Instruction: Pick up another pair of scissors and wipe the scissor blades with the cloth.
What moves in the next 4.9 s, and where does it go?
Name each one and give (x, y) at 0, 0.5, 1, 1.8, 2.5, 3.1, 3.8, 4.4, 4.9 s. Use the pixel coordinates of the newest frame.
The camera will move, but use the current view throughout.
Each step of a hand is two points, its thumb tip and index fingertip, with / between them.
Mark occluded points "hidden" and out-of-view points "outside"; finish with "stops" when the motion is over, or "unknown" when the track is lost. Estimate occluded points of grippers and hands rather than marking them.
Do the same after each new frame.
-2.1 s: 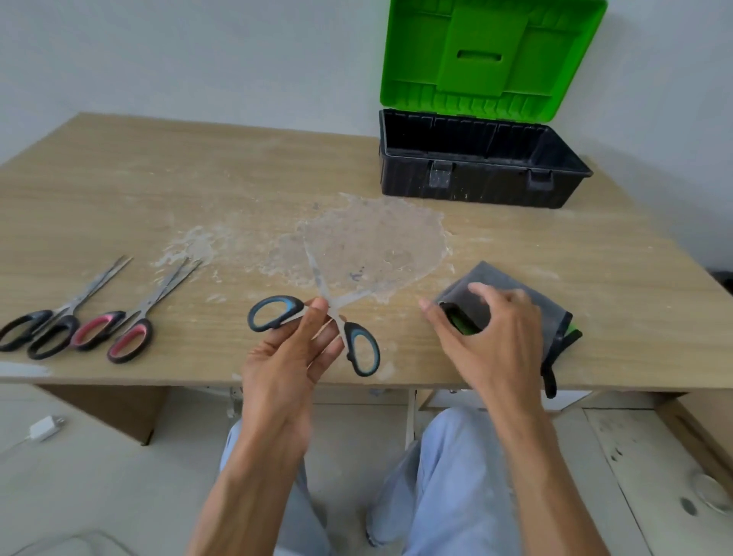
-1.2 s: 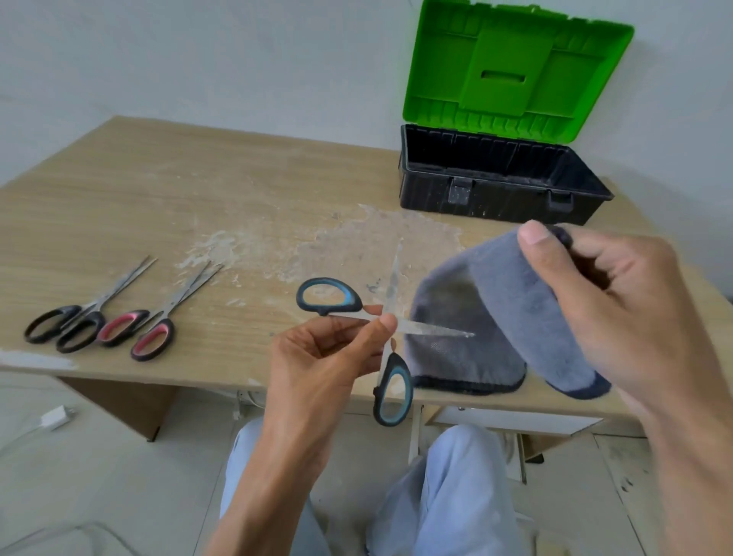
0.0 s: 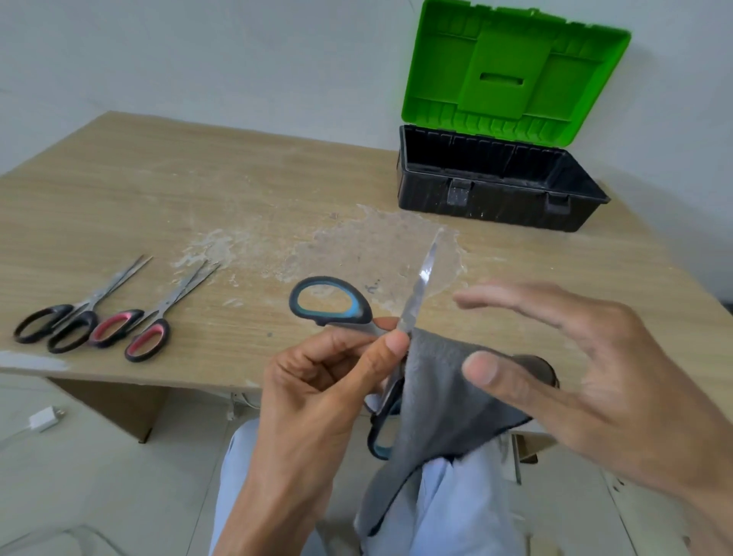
scissors with blue and black handles: (400, 337) (396, 339) (408, 346) (394, 353) (390, 346) (408, 352) (389, 354) (402, 355) (406, 352)
gray cloth with green underside: (447, 407) (448, 405) (451, 423) (475, 455) (483, 399) (464, 433) (470, 441) (514, 433) (472, 437)
left hand: (406, 349)/(407, 348) (401, 350)/(406, 349) (415, 362)/(421, 366) (396, 363)/(400, 365) (394, 359)/(397, 363) (427, 368)/(408, 376) (394, 360)/(397, 367) (413, 361)/(399, 373) (416, 365)/(406, 374)
right hand: (478, 361)/(450, 315) (458, 334)/(419, 335) (438, 355)/(428, 379) (476, 355)/(461, 386) (492, 330)/(475, 346) (450, 366)/(455, 414) (462, 365)/(465, 408) (532, 355)/(492, 360) (457, 362)/(435, 386)

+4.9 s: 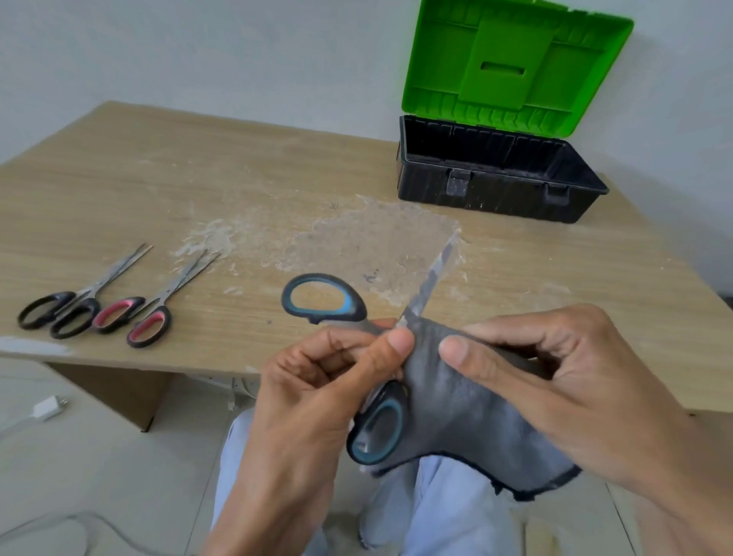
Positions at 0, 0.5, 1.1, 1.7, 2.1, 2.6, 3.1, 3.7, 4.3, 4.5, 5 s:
scissors with blue and black handles: (401, 332) (404, 337) (399, 347) (414, 342) (406, 345) (354, 341) (396, 351) (355, 344) (356, 348) (349, 346) (366, 351)
gray cloth with green underside: (464, 413) (466, 419) (472, 429) (473, 409) (451, 430) (478, 419) (455, 443) (492, 432) (492, 425) (491, 419) (488, 414)
left hand: (410, 344)/(400, 354) (417, 348)/(409, 361) (408, 352)/(398, 364) (440, 363)/(412, 367) (414, 354)/(402, 369) (366, 343)/(360, 365) (411, 360)/(401, 369) (365, 345)/(364, 352) (369, 346)/(364, 351) (362, 342)/(358, 346) (381, 357)/(372, 356)
right hand: (450, 340)/(429, 365) (447, 342)/(432, 375) (457, 353)/(435, 371) (467, 353)/(446, 359) (443, 361)/(429, 387) (510, 365)/(470, 352) (450, 364)/(447, 395) (512, 365)/(487, 384) (504, 363)/(465, 377) (526, 367)/(490, 398) (527, 341)/(489, 362)

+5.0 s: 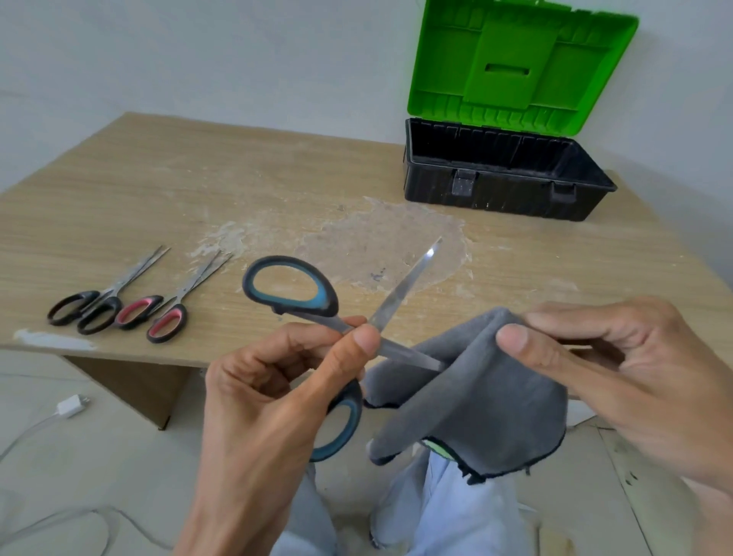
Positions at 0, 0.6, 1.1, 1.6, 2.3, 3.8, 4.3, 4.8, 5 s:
scissors with blue and black handles: (368, 337) (373, 331) (385, 335) (355, 314) (395, 345) (436, 430) (428, 370) (423, 411) (419, 417)
gray cloth with green underside: (483, 395) (432, 420) (431, 425) (490, 380) (537, 361) (551, 488) (500, 446) (507, 474) (477, 464)
left hand: (381, 342)/(374, 342) (384, 336)/(381, 348) (396, 344)/(391, 357) (364, 314)/(367, 295) (417, 360)/(429, 324) (460, 444)/(475, 404) (439, 378)/(452, 354) (430, 431)/(427, 406) (429, 431)/(420, 413)
right hand: (519, 325)/(485, 348) (417, 330)/(400, 343) (412, 350)/(391, 351) (530, 325)/(492, 309) (561, 314)/(534, 292) (513, 387)/(494, 387) (469, 384)/(446, 371) (465, 401)/(461, 414) (442, 404)/(449, 424)

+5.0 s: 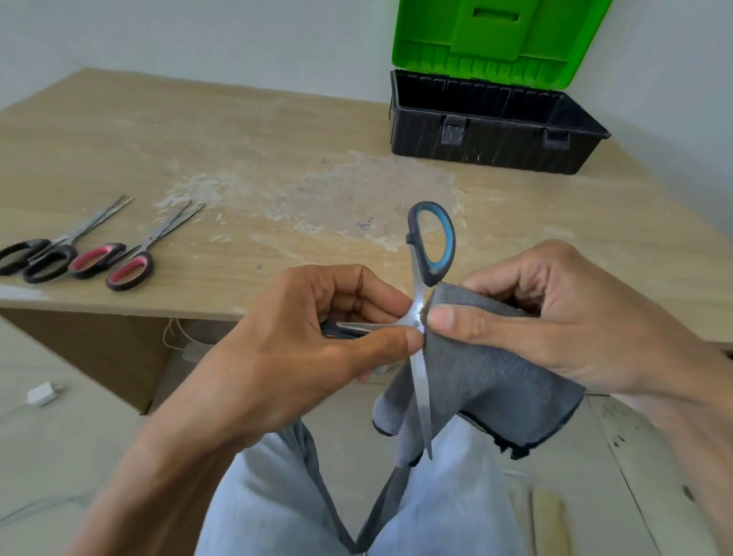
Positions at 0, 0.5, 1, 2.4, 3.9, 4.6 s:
scissors with blue and black handles: (415, 327) (403, 342) (418, 356) (386, 325) (370, 320) (415, 350)
gray cloth with green underside: (481, 376) (447, 374) (454, 397) (464, 384) (499, 379) (459, 398)
left hand: (426, 339)/(415, 325) (415, 356)/(408, 341) (434, 370)/(427, 355) (399, 351)/(395, 327) (385, 329)/(378, 338) (445, 359)/(429, 363)
right hand: (440, 310)/(447, 341) (412, 321)/(422, 356) (428, 335)/(408, 346) (449, 314)/(445, 337) (478, 310)/(471, 325) (446, 335)/(454, 363)

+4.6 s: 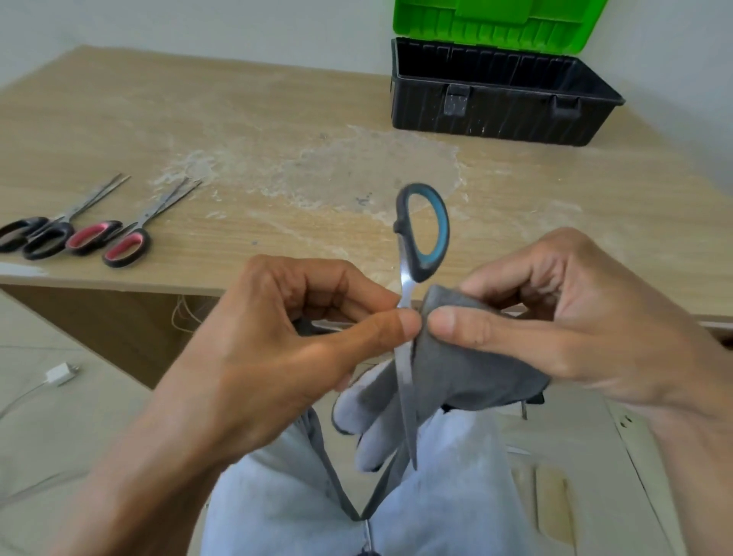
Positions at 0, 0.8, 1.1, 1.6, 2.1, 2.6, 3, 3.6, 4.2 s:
scissors with blue and black handles: (405, 319) (349, 306) (342, 297) (371, 315) (371, 305) (378, 301) (374, 302) (389, 299) (354, 293)
gray cloth with green underside: (452, 369) (494, 370) (481, 363) (453, 359) (497, 411) (471, 401) (482, 391) (482, 386) (494, 379)
left hand: (434, 327)/(420, 332) (366, 311)/(357, 321) (355, 308)/(347, 320) (396, 321)/(385, 324) (399, 313)/(388, 319) (402, 317)/(391, 319) (392, 318)/(385, 322) (410, 310)/(402, 314) (370, 304)/(362, 321)
right hand: (440, 306)/(450, 335) (478, 299)/(461, 316) (487, 290)/(461, 307) (460, 300)/(423, 310) (452, 283)/(447, 349) (434, 303)/(457, 353) (457, 292)/(467, 344) (447, 284)/(455, 335) (473, 275)/(480, 330)

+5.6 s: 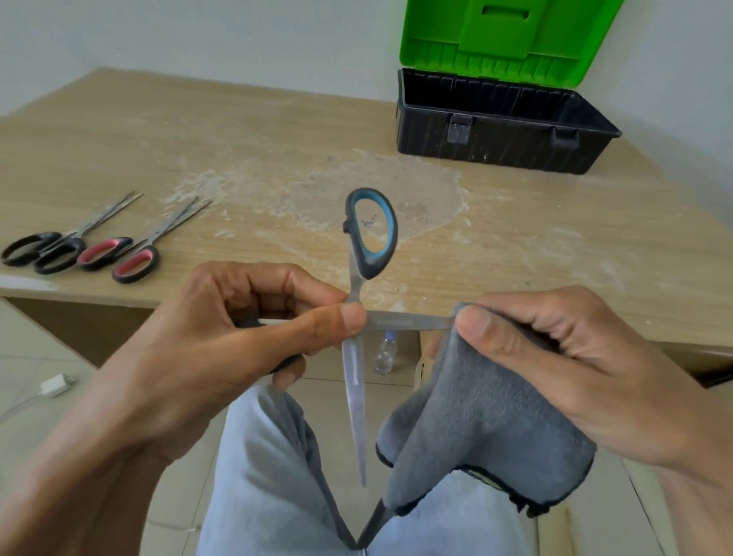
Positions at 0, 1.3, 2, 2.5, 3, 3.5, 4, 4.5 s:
scissors with blue and black handles: (354, 318) (372, 263) (364, 282) (381, 333) (383, 335) (395, 349) (402, 351) (393, 345)
gray cloth with green underside: (487, 413) (467, 406) (475, 416) (487, 396) (471, 387) (514, 428) (482, 373) (473, 399)
left hand: (364, 328)/(355, 335) (376, 270)/(373, 276) (278, 197)/(383, 263) (396, 303)/(391, 349) (397, 337)/(404, 335) (401, 360)/(415, 334) (413, 358)/(429, 329) (405, 357)/(412, 333)
right hand: (467, 312)/(461, 364) (465, 298)/(467, 363) (468, 304)/(438, 354) (470, 310)/(470, 359) (466, 301)/(466, 373) (493, 335)/(503, 391) (494, 314)/(437, 344) (476, 350)/(433, 328)

